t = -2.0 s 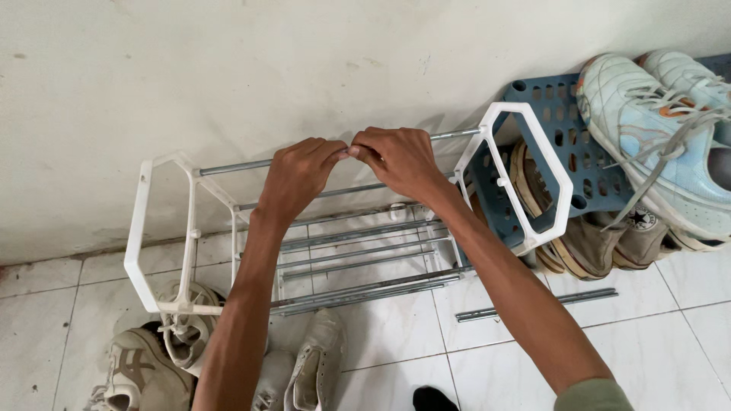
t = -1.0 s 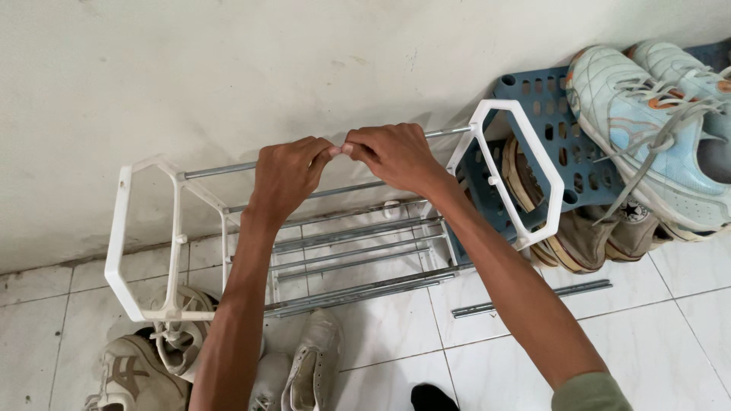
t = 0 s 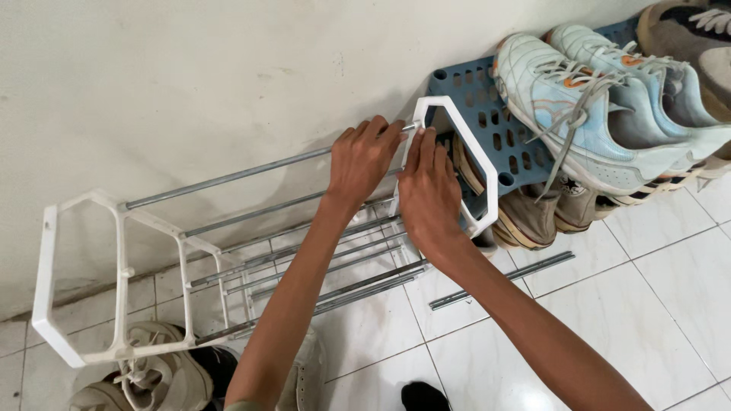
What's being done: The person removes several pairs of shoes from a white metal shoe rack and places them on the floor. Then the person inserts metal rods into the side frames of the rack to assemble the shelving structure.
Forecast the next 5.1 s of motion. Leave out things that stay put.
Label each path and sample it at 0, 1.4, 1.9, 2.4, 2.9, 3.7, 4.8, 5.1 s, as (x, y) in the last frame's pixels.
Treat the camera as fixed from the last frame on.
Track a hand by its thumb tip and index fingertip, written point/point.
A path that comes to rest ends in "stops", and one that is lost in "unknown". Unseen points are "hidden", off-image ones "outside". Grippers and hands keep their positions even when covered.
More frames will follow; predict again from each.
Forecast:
left hand: (401, 136)/(397, 129) (405, 130)/(395, 132) (402, 130)/(399, 133) (412, 129)/(407, 130) (411, 126)/(404, 128) (408, 121)/(406, 124) (400, 132)/(393, 133) (402, 124)/(398, 136)
right hand: (406, 177)/(423, 133) (413, 171)/(428, 128) (410, 174)/(426, 131) (422, 179)/(429, 131) (424, 181)/(429, 130) stops

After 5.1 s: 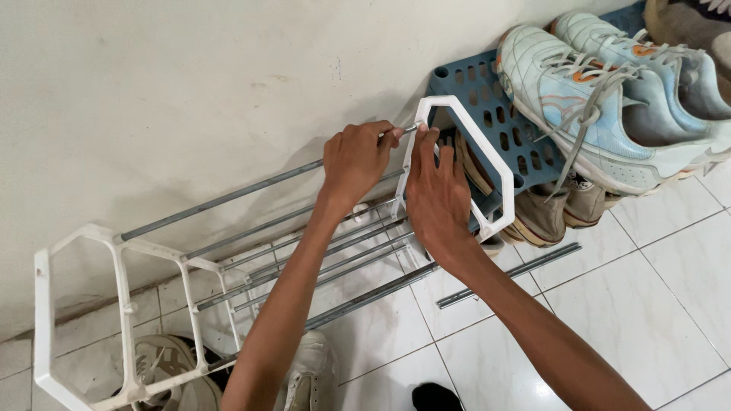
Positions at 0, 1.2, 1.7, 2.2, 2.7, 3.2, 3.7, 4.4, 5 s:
long silver metal rod: (276, 179) (275, 183) (274, 182) (273, 183) (279, 183) (280, 182) (285, 181) (263, 191) (243, 208)
left hand: (397, 129)/(394, 141) (411, 133)/(404, 134) (393, 142)/(396, 132) (400, 131)/(395, 136) (402, 141)/(406, 131) (409, 127)/(403, 129) (417, 134)/(413, 129) (282, 177)/(287, 172) (156, 261)/(125, 243)
right hand: (426, 182)/(427, 130) (427, 174)/(425, 133) (425, 173)/(424, 128) (423, 173)/(422, 129) (434, 173)/(429, 127) (439, 163)/(436, 120) (436, 163)/(437, 122) (317, 198)/(314, 172) (163, 249)/(147, 241)

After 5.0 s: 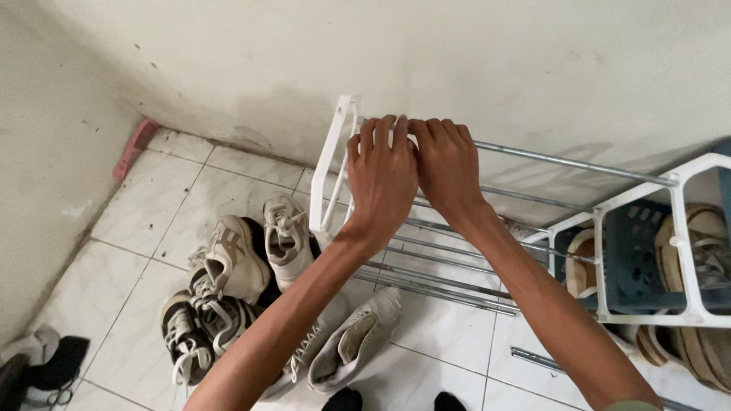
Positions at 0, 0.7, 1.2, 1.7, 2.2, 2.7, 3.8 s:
long silver metal rod: (508, 151) (509, 157) (517, 160) (516, 149) (521, 164) (524, 153) (523, 154)
left hand: (407, 148)/(401, 119) (380, 160)/(358, 120) (364, 163)/(357, 118) (367, 165)/(358, 118) (363, 167)/(360, 117) (368, 160)/(361, 116) (365, 165)/(356, 121)
right hand: (413, 142)/(410, 128) (380, 124)/(388, 122) (381, 116)/(390, 129) (379, 122)/(379, 117) (382, 115)/(383, 124) (379, 117)/(388, 118) (376, 116)/(382, 112)

